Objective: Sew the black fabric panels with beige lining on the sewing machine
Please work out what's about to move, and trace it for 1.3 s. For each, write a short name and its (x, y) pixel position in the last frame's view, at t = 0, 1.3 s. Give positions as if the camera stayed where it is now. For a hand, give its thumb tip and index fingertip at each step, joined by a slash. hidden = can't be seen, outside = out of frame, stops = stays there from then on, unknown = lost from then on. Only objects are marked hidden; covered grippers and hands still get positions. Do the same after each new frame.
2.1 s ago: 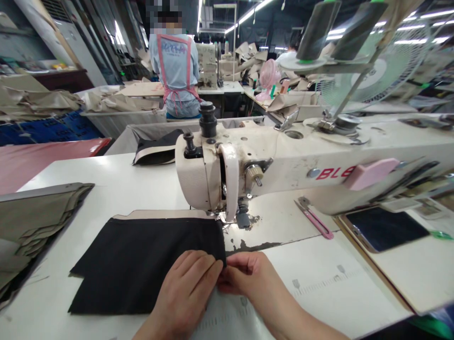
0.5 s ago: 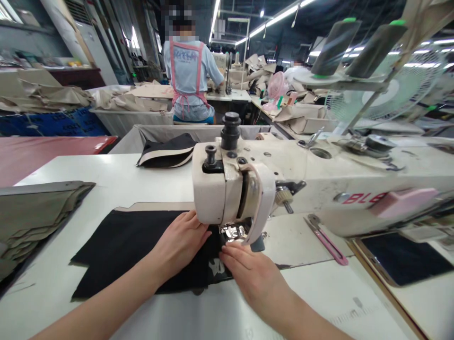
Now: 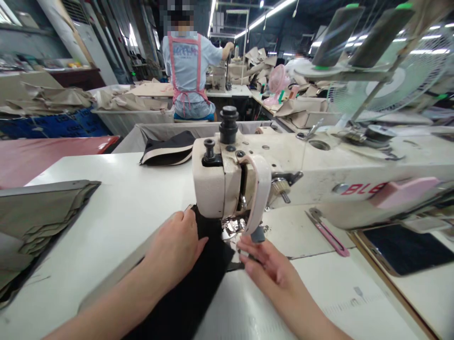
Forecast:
right hand: (244, 268)/(232, 246) (227, 266)/(224, 245)

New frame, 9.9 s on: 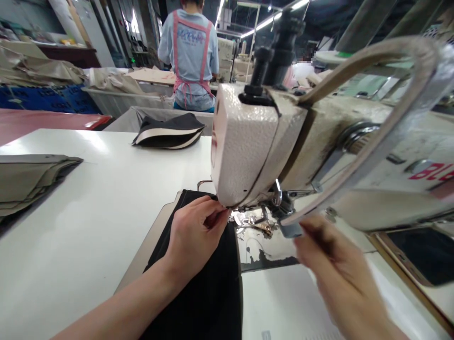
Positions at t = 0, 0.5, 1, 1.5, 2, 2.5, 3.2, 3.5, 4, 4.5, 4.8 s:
black fabric panel with beige lining: (202, 288) (205, 288) (204, 293) (204, 295) (204, 295) (203, 297) (202, 295) (203, 294) (206, 296) (208, 294) (192, 281)
pink thread snips: hidden (262, 222) (261, 220) (260, 218) (259, 222) hidden hidden hidden hidden hidden (276, 243)
left hand: (224, 211)/(222, 223) (225, 210)/(222, 221) (226, 211)/(221, 225) (225, 209)/(218, 227) (226, 211)/(217, 225) (224, 210)/(219, 216) (223, 211)/(218, 213) (222, 209)/(217, 213) (228, 208)/(221, 216) (229, 209)/(224, 220) (245, 271)/(258, 270)
right hand: (293, 234)/(289, 238) (238, 217)/(256, 235) (240, 216)/(245, 222) (239, 212)/(243, 223) (245, 216)/(255, 228) (249, 214)/(259, 224) (247, 213)/(256, 225) (246, 213)/(255, 224) (242, 217)/(255, 228) (240, 212)/(242, 220) (251, 240)/(260, 257)

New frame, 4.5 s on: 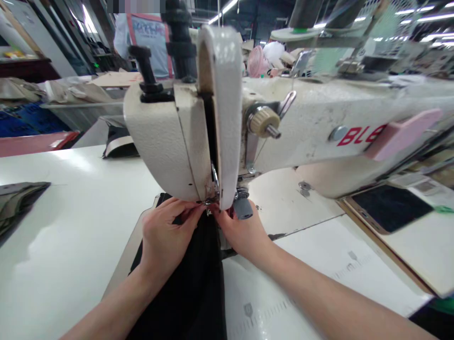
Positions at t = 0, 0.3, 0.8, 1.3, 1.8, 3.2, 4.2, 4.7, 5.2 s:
black fabric panel with beige lining: (192, 285) (169, 278) (169, 278) (182, 276) (185, 259) stops
pink thread snips: hidden (244, 227) (263, 256) hidden hidden hidden hidden hidden hidden
left hand: (202, 204)/(200, 215) (211, 258)/(222, 255) (205, 279)/(224, 277) (202, 213)/(206, 217) (200, 214)/(205, 218) (200, 216)/(202, 223) (202, 216)/(203, 222) (203, 212)/(206, 218) (199, 214)/(204, 220)
right hand: (214, 205)/(216, 212) (222, 229)/(230, 242) (228, 265)/(241, 278) (241, 201)/(245, 209) (240, 206)/(242, 214) (237, 206)/(241, 215) (239, 207)/(241, 215) (238, 202)/(242, 210) (238, 204)/(239, 214)

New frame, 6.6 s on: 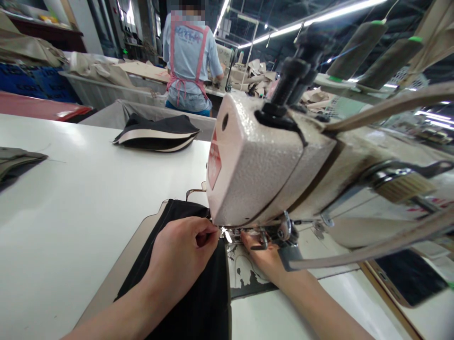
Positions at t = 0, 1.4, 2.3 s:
left hand: (214, 234)/(217, 242) (209, 234)/(213, 243) (209, 233)/(208, 248)
right hand: (247, 236)/(248, 248) (245, 236)/(241, 239) (241, 235)/(243, 239)

